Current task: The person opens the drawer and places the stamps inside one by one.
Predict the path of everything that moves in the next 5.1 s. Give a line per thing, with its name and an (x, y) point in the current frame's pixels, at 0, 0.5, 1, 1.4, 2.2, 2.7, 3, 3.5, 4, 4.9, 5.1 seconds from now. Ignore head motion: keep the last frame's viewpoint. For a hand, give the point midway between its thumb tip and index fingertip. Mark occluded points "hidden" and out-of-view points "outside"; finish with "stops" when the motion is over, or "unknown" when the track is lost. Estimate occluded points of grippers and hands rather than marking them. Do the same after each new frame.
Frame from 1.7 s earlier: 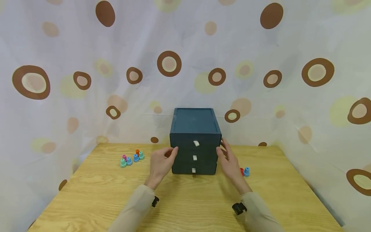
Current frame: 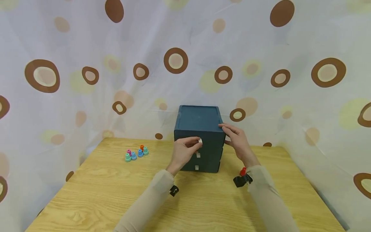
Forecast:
dark blue drawer with white pull tab: (199, 139) (200, 141) (200, 146) (199, 151) (200, 155) (199, 158) stops
left hand: (205, 140) (206, 144) (206, 150) (206, 154) (205, 160) (205, 162) (205, 163) (206, 165) (204, 164) (180, 167) (173, 165)

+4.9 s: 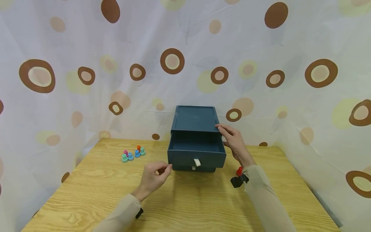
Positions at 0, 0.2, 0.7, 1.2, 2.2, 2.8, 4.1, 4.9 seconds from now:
left hand: (176, 167) (170, 165) (157, 158) (150, 152) (136, 150) (131, 149) (133, 157) (133, 155)

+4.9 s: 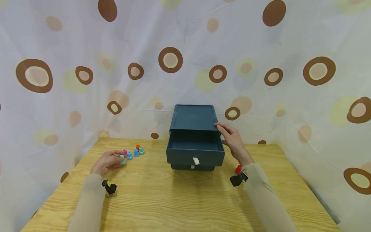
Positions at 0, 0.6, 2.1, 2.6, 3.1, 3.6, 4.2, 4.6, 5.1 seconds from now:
mint green stamp: (123, 160) (127, 149) (149, 135) (160, 130) (168, 127) (178, 131) (182, 140) stops
left hand: (132, 155) (136, 145) (156, 133) (166, 129) (174, 127) (185, 132) (190, 140) (189, 140) (187, 136)

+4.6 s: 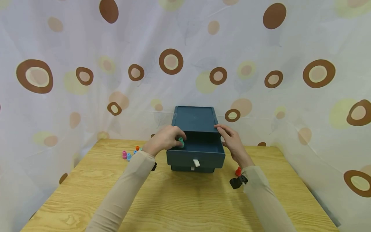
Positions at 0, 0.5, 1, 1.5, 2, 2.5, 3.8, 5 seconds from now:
left hand: (189, 141) (187, 137) (181, 131) (170, 134) (158, 136) (150, 140) (137, 145) (138, 154)

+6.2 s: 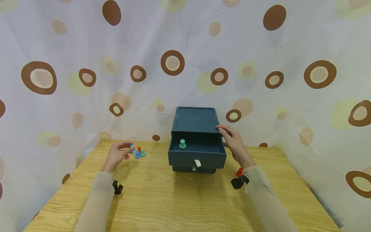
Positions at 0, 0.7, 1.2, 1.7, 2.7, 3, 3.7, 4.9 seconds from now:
light blue stamp: (133, 149) (138, 144) (141, 141) (149, 138) (173, 133) (178, 133) (190, 136) (194, 143)
left hand: (141, 144) (145, 140) (148, 137) (155, 134) (178, 130) (184, 131) (195, 133) (200, 141)

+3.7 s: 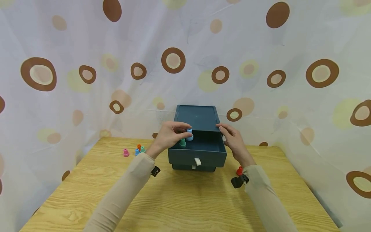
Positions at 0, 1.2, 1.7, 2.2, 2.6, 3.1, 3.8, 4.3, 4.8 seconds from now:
light blue stamp: (190, 135) (194, 142) stops
left hand: (195, 131) (201, 140) (200, 139) (197, 133) (188, 130) (174, 130) (154, 137) (145, 139) (137, 141)

